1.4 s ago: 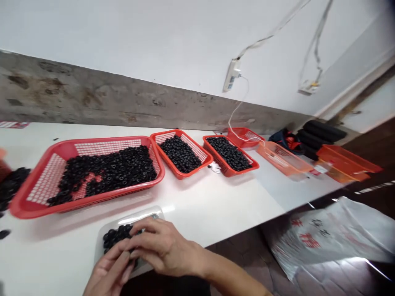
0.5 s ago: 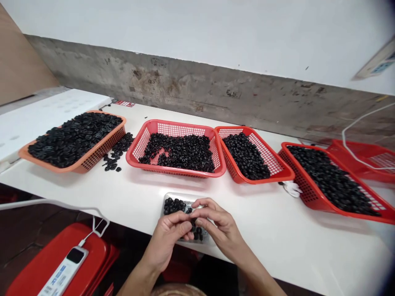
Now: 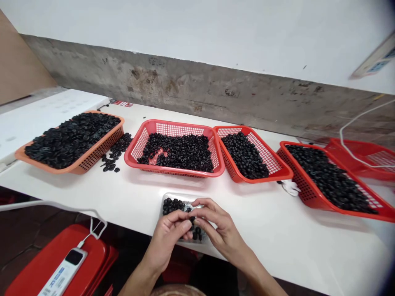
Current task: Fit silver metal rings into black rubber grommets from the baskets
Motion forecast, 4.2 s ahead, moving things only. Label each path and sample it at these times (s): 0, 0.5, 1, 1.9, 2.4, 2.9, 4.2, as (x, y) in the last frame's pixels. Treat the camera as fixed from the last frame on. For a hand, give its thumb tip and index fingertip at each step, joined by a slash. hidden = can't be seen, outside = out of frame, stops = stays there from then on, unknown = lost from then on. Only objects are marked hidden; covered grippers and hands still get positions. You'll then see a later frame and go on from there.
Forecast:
left hand: (192, 221)/(194, 219) (193, 220)/(194, 217) (196, 222)/(197, 218) (192, 220)/(185, 204) (191, 219)/(185, 206) (192, 216)/(195, 210) (217, 150)/(220, 153)
right hand: (199, 219)/(188, 216) (200, 220)/(191, 216) (201, 220)/(192, 218) (200, 224)/(189, 217) (195, 227)/(188, 215) (196, 223)/(190, 212) (213, 153)/(212, 142)

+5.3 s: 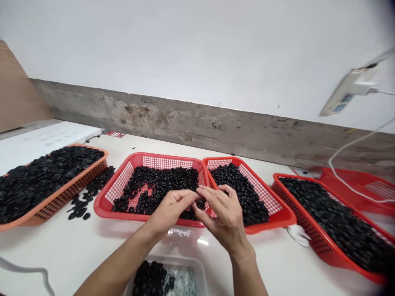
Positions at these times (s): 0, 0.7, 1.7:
left hand: (199, 195)/(204, 208) (199, 203)/(205, 206) (201, 204)/(206, 208)

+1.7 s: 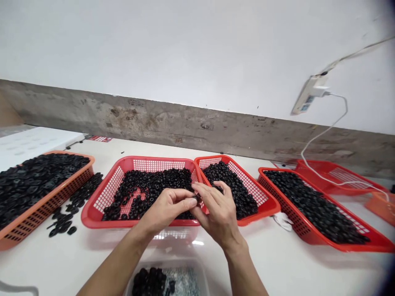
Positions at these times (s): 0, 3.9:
left hand: (198, 201)/(203, 205) outside
right hand: (193, 199)/(191, 188) outside

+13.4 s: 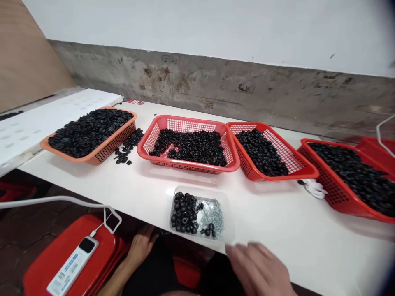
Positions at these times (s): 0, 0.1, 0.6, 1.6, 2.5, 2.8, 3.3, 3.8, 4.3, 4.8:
left hand: (157, 232)/(158, 227) (155, 249)/(164, 244) (169, 211)/(176, 207) (195, 203)/(199, 196) (185, 195)/(193, 189) (199, 191)/(205, 191) (207, 199)/(212, 195) (204, 199)/(212, 197) (204, 199)/(210, 201) (212, 197)/(210, 209)
right hand: (234, 246)/(222, 236) (222, 227)/(213, 222) (193, 214)/(191, 216) (197, 196)/(194, 207) (206, 201)/(201, 204) (204, 202)/(200, 203) (212, 190)/(208, 198) (217, 194)/(209, 198) (217, 200)/(211, 203) (221, 204)/(212, 196)

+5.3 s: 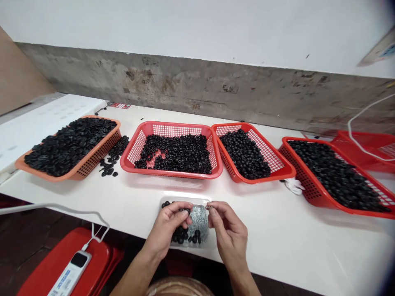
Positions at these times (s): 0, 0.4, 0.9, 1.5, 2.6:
black rubber grommet: (187, 211) (189, 211) (184, 212) (173, 212) hidden
small silver metal ring: (207, 206) (194, 211) hidden hidden hidden
left hand: (190, 212)/(192, 207) (188, 210)/(186, 207) (187, 214)/(186, 206) (174, 210)/(173, 208) (188, 215)/(190, 214)
right hand: (209, 211)/(205, 207) (199, 215)/(192, 208) (191, 228)/(187, 209) (197, 219)/(190, 222) (194, 221)/(180, 206)

